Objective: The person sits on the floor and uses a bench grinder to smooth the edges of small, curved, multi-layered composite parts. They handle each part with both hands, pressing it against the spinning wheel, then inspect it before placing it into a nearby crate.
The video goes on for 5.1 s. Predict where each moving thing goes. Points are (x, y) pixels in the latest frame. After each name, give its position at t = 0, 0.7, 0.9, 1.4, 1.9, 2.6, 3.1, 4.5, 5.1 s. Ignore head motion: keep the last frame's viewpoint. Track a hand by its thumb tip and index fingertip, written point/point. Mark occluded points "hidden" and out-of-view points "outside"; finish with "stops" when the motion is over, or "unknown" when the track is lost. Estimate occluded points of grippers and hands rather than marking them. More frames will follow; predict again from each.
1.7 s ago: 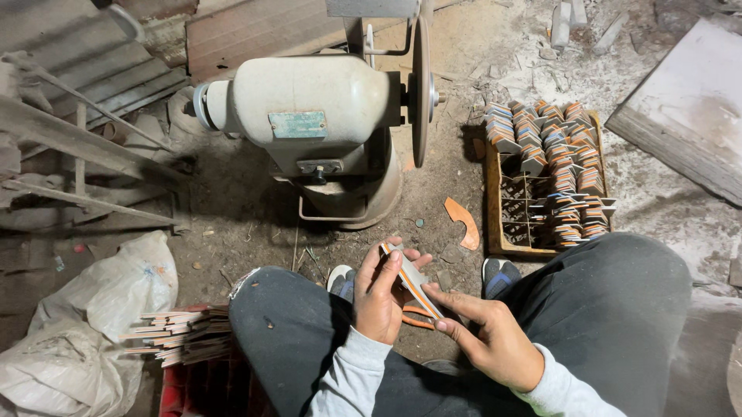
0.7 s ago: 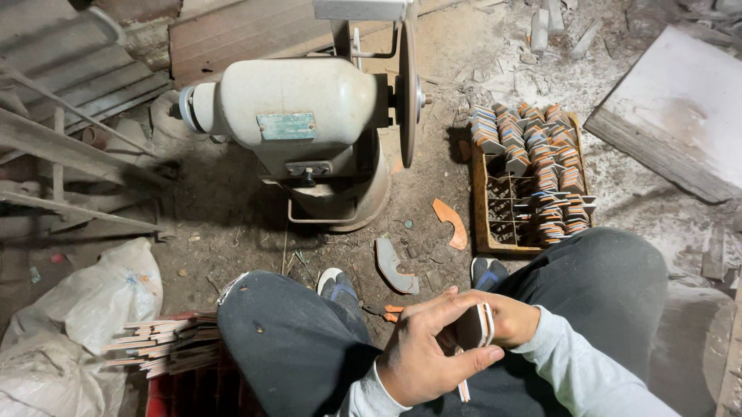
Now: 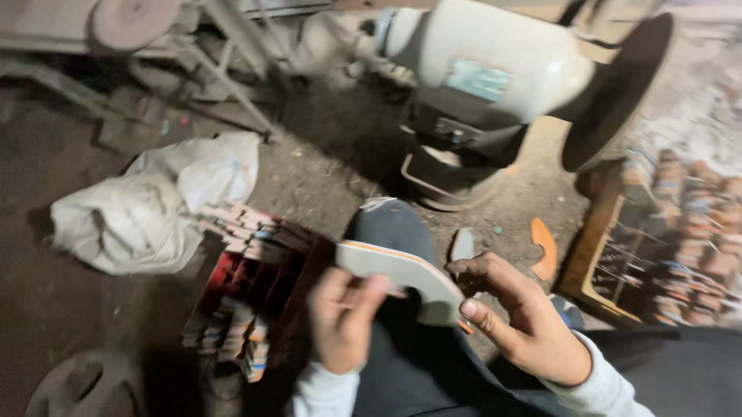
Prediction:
stack of grey and orange curved pieces: (406, 273) (274, 251) (274, 247) (261, 232) hidden hidden hidden hidden hidden
grey curved flat piece: (478, 251) (478, 251) (478, 251) (478, 251) (479, 235) (609, 198) (588, 168) (594, 172) (601, 173)
left hand: (378, 279)/(382, 265) (273, 256)/(270, 247) (270, 251)/(274, 243) (270, 241)/(275, 230) (289, 227)/(285, 219) (566, 263)/(551, 200) (544, 215)/(544, 206) (552, 222)/(555, 207) (553, 220)/(560, 199)
right hand: (468, 309)/(457, 281) (491, 318)/(507, 300) (490, 319)/(504, 305) (480, 287)/(485, 289) (473, 253)/(477, 242) (581, 234)/(605, 183) (592, 193)/(597, 149) (591, 198)/(604, 150) (599, 203)/(599, 164)

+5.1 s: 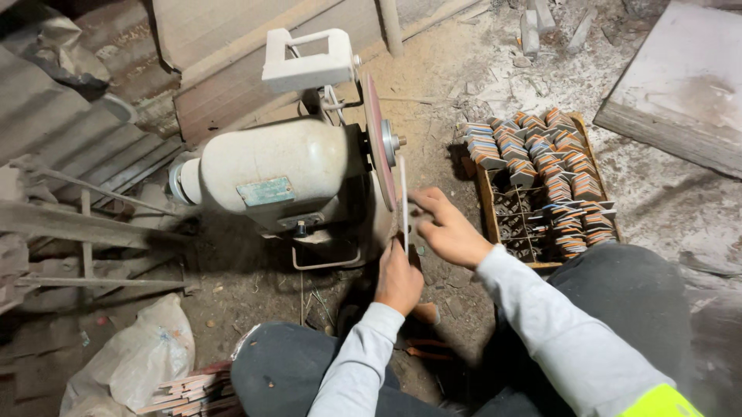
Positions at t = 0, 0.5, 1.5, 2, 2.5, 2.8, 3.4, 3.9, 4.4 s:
grey curved flat piece: (403, 206) (398, 213) (398, 205) (428, 271) (410, 211) (400, 215) (403, 244) (404, 231) (406, 234)
left hand: (409, 253)/(404, 232) (412, 259)/(408, 240) (408, 242)/(406, 224) (456, 325)/(442, 302) (419, 253)/(407, 226) (404, 228)/(414, 218) (415, 282)/(394, 249) (411, 257)/(417, 239) (415, 272)/(402, 241)
right hand: (424, 226)/(405, 194) (417, 231)/(399, 194) (412, 216)/(396, 181) (453, 274)/(448, 259) (423, 225)/(412, 202) (414, 211)/(396, 179) (437, 258)/(417, 234) (419, 231)/(400, 196) (433, 251)/(411, 217)

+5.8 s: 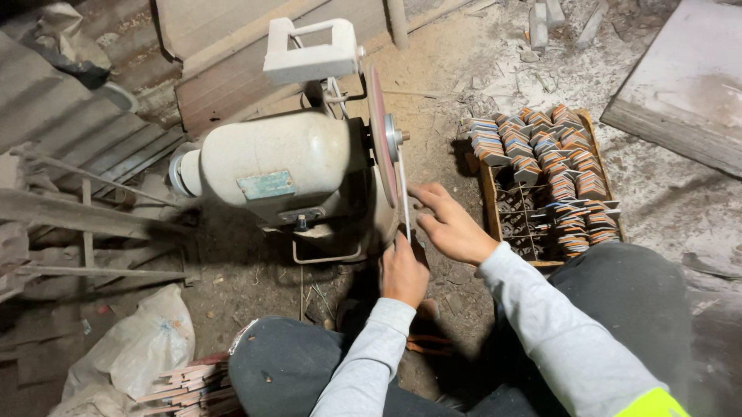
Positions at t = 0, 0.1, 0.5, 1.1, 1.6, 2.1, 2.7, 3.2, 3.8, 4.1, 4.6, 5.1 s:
grey curved flat piece: (403, 197) (401, 200) (402, 211) (421, 215) (400, 205) (438, 243) (429, 241) (410, 192) (405, 217) (435, 240) (440, 309) (473, 315)
left hand: (413, 253)/(405, 233) (412, 236)/(407, 225) (415, 253)/(410, 243) (417, 265)/(400, 234) (409, 246)/(404, 223) (422, 298)/(412, 256) (433, 289)/(416, 256) (413, 238)/(404, 217) (413, 265)/(407, 240) (423, 297)/(419, 259) (384, 271)/(385, 256) (414, 306)/(417, 287)
right hand: (422, 218)/(407, 185) (420, 210)/(403, 176) (420, 228)/(402, 192) (433, 219)/(421, 211) (415, 207)/(399, 177) (451, 234)/(446, 231) (440, 225)/(438, 226) (428, 208)/(413, 186) (427, 240)/(406, 210) (447, 245)/(444, 241) (456, 311)/(463, 300) (445, 267)/(442, 259)

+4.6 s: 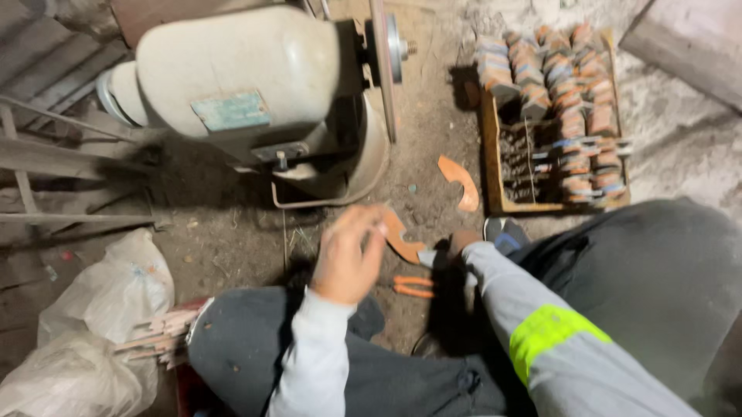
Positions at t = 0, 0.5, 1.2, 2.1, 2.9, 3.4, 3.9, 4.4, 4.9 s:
grey curved flat piece: (431, 257) (467, 260) stops
orange curved flat piece: (397, 235) (397, 235) (392, 228) (420, 258) (423, 167) (417, 167) (418, 165) (422, 176) (421, 152)
left hand: (381, 227)/(382, 209) (422, 273)/(426, 250) (461, 380)/(472, 352) (390, 258)/(382, 219) (429, 211)/(426, 177) (426, 217)/(421, 184) (423, 214)/(416, 186) (429, 229)/(426, 201) (426, 204)/(423, 181)
right hand: (447, 259)/(453, 247) (442, 216)/(438, 207) (415, 256)/(411, 241) (439, 244)/(431, 231) (430, 166)/(416, 134) (437, 180)/(411, 138) (433, 169)/(411, 137) (443, 199)/(411, 149) (439, 182)/(413, 132)

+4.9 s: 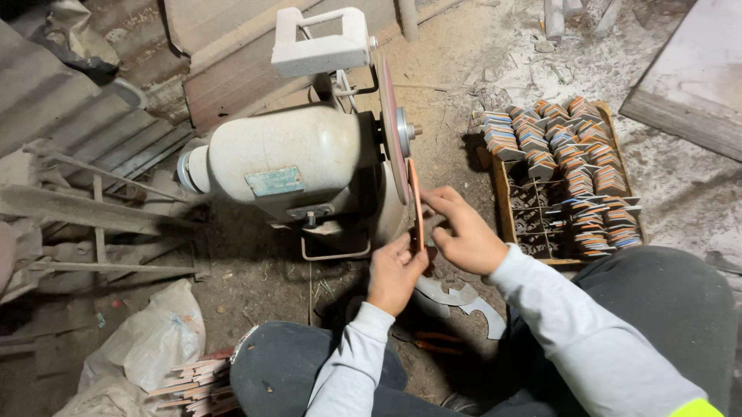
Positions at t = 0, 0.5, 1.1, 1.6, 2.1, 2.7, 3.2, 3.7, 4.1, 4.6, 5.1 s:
orange curved flat piece: (416, 206) (412, 205) (448, 232) (410, 193) (427, 247) (410, 209) (454, 241) (429, 198) (411, 194) (441, 227) (418, 194)
left hand: (430, 251)/(428, 232) (424, 248)/(428, 236) (442, 284)/(411, 227) (423, 228)/(428, 218) (448, 298)/(433, 266) (430, 257)/(432, 240) (426, 280)/(404, 230) (426, 260)/(412, 218) (419, 222)/(418, 212) (422, 280)/(412, 245) (424, 242)/(412, 217)
right hand: (439, 232)/(415, 191) (433, 226)/(413, 184) (468, 234)/(476, 225) (434, 202)/(406, 166) (462, 256)/(429, 231) (432, 225)/(406, 191) (466, 242)/(466, 235) (433, 213)/(436, 192) (433, 196)/(409, 161) (456, 236)/(446, 223) (432, 198)/(415, 179)

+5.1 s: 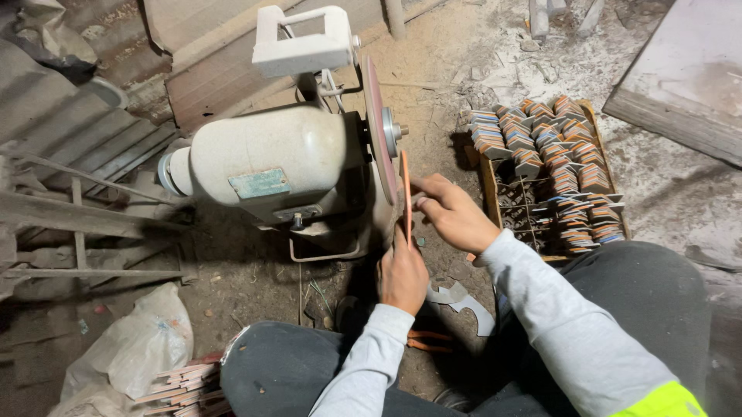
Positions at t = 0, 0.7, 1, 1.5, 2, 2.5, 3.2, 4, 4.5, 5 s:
orange curved flat piece: (407, 197) (435, 233) (412, 269) (407, 199) (408, 236) (407, 206) (428, 238) (399, 202) (435, 241) (411, 211)
left hand: (413, 245)/(401, 220) (404, 281)/(401, 244) (410, 279)/(411, 263) (416, 248)/(414, 233) (419, 284)/(412, 257) (416, 261)/(408, 232) (417, 294)/(409, 258) (409, 247)/(403, 223) (448, 298)/(421, 259) (425, 256)/(417, 227)
right hand: (420, 202)/(403, 182) (455, 221)/(453, 204) (447, 277)/(436, 268) (422, 206)/(405, 187) (441, 249)/(406, 220) (425, 217)/(406, 196) (438, 264)/(420, 248) (414, 216)/(397, 180) (462, 259)/(459, 248) (426, 215)/(414, 191)

